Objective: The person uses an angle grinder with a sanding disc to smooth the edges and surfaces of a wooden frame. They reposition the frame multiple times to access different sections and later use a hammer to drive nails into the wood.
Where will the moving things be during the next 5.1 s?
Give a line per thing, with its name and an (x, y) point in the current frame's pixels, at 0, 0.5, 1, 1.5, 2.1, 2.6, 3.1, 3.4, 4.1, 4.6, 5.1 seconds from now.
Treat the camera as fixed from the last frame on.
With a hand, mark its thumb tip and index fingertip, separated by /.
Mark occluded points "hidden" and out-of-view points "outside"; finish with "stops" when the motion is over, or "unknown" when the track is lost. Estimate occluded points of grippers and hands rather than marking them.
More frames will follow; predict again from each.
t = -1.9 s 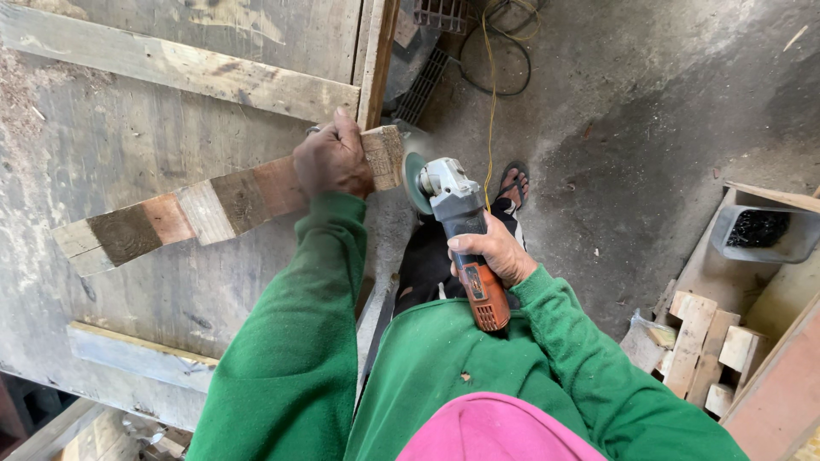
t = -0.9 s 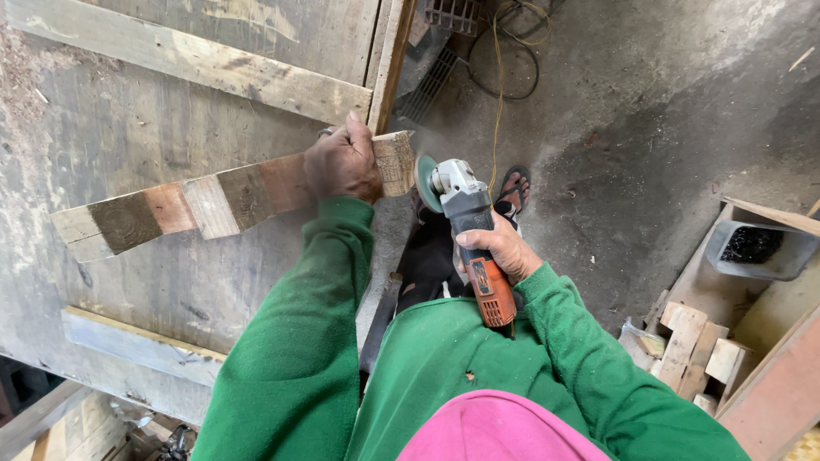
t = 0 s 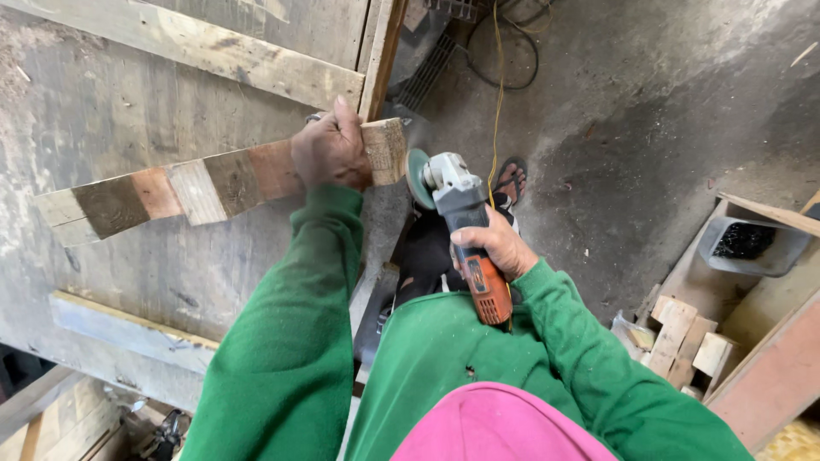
orange and grey angle grinder: (466, 227) (464, 228) (461, 213) (457, 207) (458, 210) (456, 211) (451, 197) (457, 211) (452, 197) (454, 209) (452, 215)
wooden frame plank with three blocks: (228, 183) (226, 200) (213, 191) (212, 194) (210, 196) (209, 202) (212, 201) (211, 203) (213, 208) (213, 196) (214, 205)
left hand: (340, 108)/(355, 137) (336, 112)/(355, 134) (334, 110)/(350, 146) (331, 112)/(344, 140) (331, 111)/(345, 135) (329, 110)/(340, 144) (330, 113)/(343, 139) (331, 113)/(340, 147) (333, 123)/(346, 151) (332, 121)/(348, 147) (328, 121)/(345, 142)
right hand: (458, 242)/(456, 228) (455, 236)/(455, 218) (452, 225)/(449, 212) (450, 218)/(448, 208) (450, 215)/(445, 213) (449, 216)/(445, 210) (445, 205)/(440, 196) (447, 214)/(446, 208) (442, 202)/(442, 191) (445, 228)/(444, 209) (442, 228)/(440, 204)

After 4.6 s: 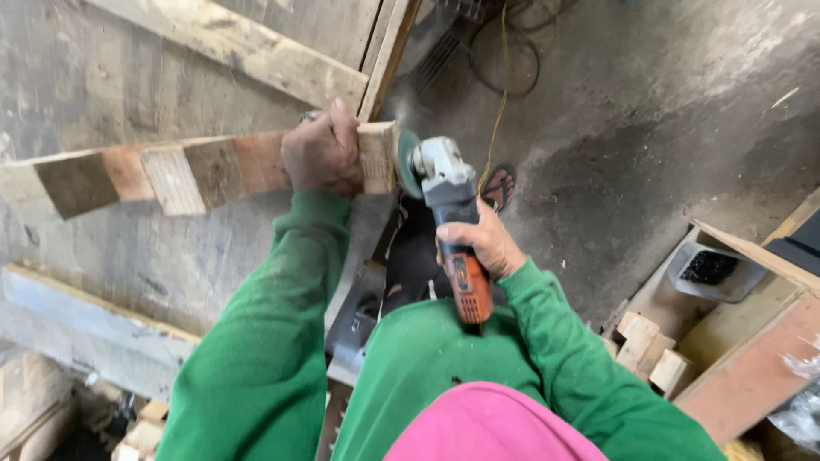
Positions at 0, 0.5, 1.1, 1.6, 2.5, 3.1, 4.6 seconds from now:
orange and grey angle grinder: (455, 218) (453, 223) (455, 231) (461, 230) (452, 207) (444, 195) (450, 187)
left hand: (341, 109)/(355, 138) (337, 109)/(353, 132) (338, 97)/(349, 126) (343, 98)/(353, 123) (332, 94)/(349, 126) stops
right hand: (444, 237)/(445, 214) (441, 237)/(442, 210) (441, 243)/(443, 215) (445, 242)/(446, 213) (440, 215)/(440, 193) (432, 218)/(428, 186) (441, 203)/(438, 187)

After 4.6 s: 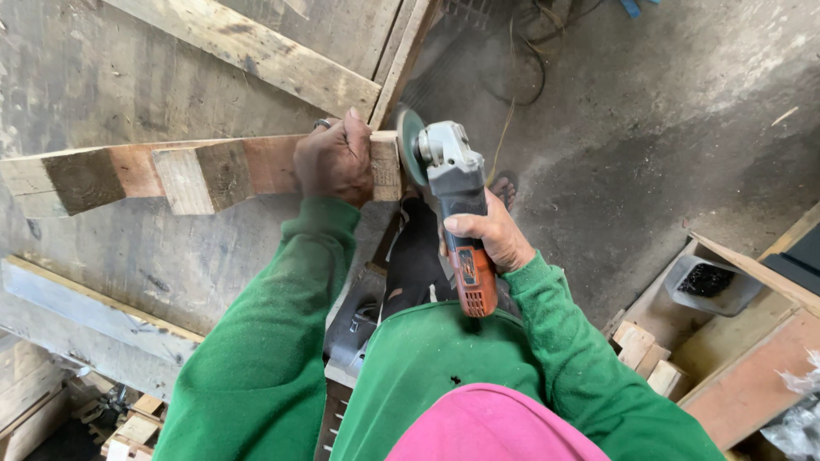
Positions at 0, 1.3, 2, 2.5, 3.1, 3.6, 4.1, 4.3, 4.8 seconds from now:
orange and grey angle grinder: (461, 209) (458, 245) (458, 224) (454, 226) (450, 215) (454, 201) (458, 207) (458, 196) (461, 202)
right hand: (452, 225)/(449, 207) (448, 264)/(443, 235) (447, 240)/(445, 215) (441, 231)/(444, 212) (441, 234)/(441, 210) (449, 215)/(447, 200) (452, 213)/(450, 202) (451, 211)/(450, 201) (448, 210)/(452, 194)

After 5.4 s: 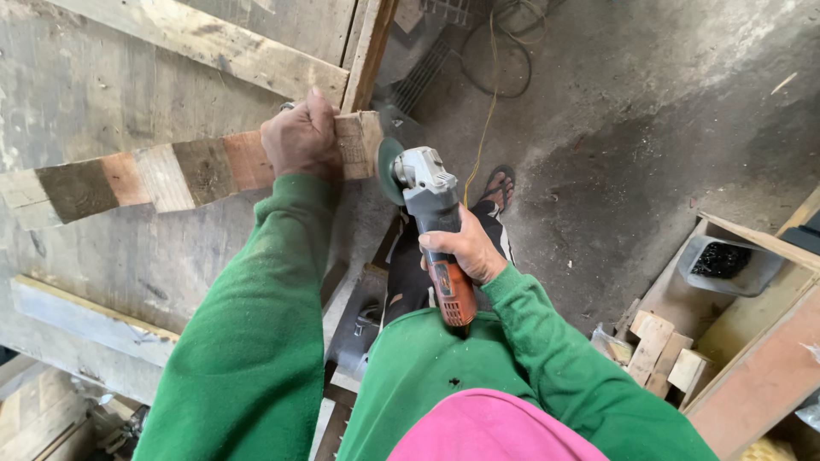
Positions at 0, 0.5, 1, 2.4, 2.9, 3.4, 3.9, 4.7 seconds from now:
orange and grey angle grinder: (436, 224) (445, 204) (444, 185) (438, 189) (441, 243) (445, 240) (448, 234) (472, 248)
wooden frame plank with three blocks: (197, 170) (199, 172) (194, 165) (192, 179) (179, 189) (167, 203) (168, 188) (148, 230)
left hand: (314, 88)/(329, 113) (322, 91)/(338, 116) (316, 88)/(334, 114) (312, 93)/(332, 120) (312, 101)/(326, 127) (311, 100)/(324, 123) (315, 102)/(329, 126) (282, 168)/(255, 149)
right hand: (427, 240)/(430, 216) (437, 213)/(435, 197) (439, 200)/(436, 190) (431, 203)/(428, 186) (434, 253)/(432, 244) (442, 236)/(434, 245) (445, 236)/(434, 243) (478, 248)/(455, 249)

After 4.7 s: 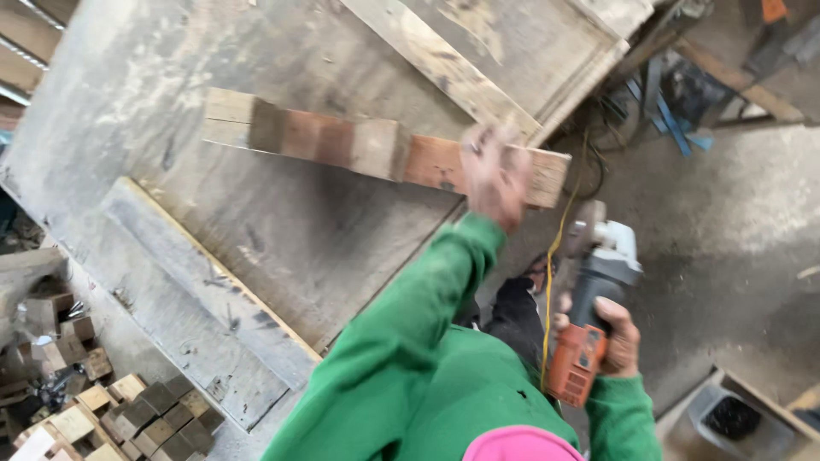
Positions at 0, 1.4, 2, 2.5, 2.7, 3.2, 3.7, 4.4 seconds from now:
orange and grey angle grinder: (593, 301) (549, 346) (747, 337) (755, 206) (688, 165) (647, 127) (677, 120) (674, 115)
wooden frame plank with three blocks: (382, 151) (274, 173) (463, 91) (417, 153) (419, 159) (425, 153) (425, 161) (420, 165)
left hand: (518, 158)/(510, 136) (299, 205)/(322, 149) (478, 116)/(493, 60) (435, 145)/(421, 109) (449, 164)/(420, 129) (455, 164)/(426, 131) (456, 170)/(429, 138) (456, 174)/(425, 140)
right hand: (604, 302)/(570, 297) (540, 357)/(531, 334) outside/(782, 314) (788, 175)/(774, 175) (693, 129)/(695, 120) (625, 92)/(640, 75) (647, 88)/(672, 65) (641, 86)/(660, 67)

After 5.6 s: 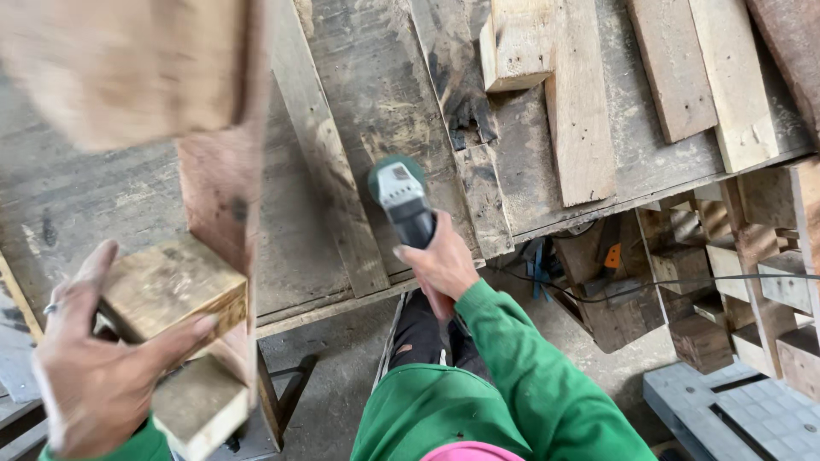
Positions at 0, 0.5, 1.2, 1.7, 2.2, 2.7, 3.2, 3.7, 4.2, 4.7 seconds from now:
orange and grey angle grinder: (414, 228) (403, 206) (442, 203) stops
wooden frame plank with three blocks: (211, 243) (205, 252) (699, 279) (716, 299) (666, 293) (656, 313) (632, 448) (754, 422) (740, 347) (726, 339)
black cable: (685, 280) (685, 280) (685, 280) (685, 280) (685, 280) (685, 280) (685, 280) (685, 280) (680, 232) (695, 256)
left hand: (209, 325)/(105, 252) (132, 338)/(161, 224) (435, 88)/(435, 97) (445, 85)/(435, 88) (463, 61)/(494, 49) (455, 82)/(485, 64) (544, 293)/(558, 276) (653, 329)/(649, 302) (664, 273)/(660, 274) (673, 296)/(672, 314)
right hand: (399, 250)/(433, 215) (412, 254)/(421, 221) (632, 369)/(679, 312) (654, 364)/(686, 328) (625, 360)/(682, 308) (611, 376)/(668, 328) outside outside/(774, 445) (733, 388)/(765, 356) (722, 374)/(740, 342)

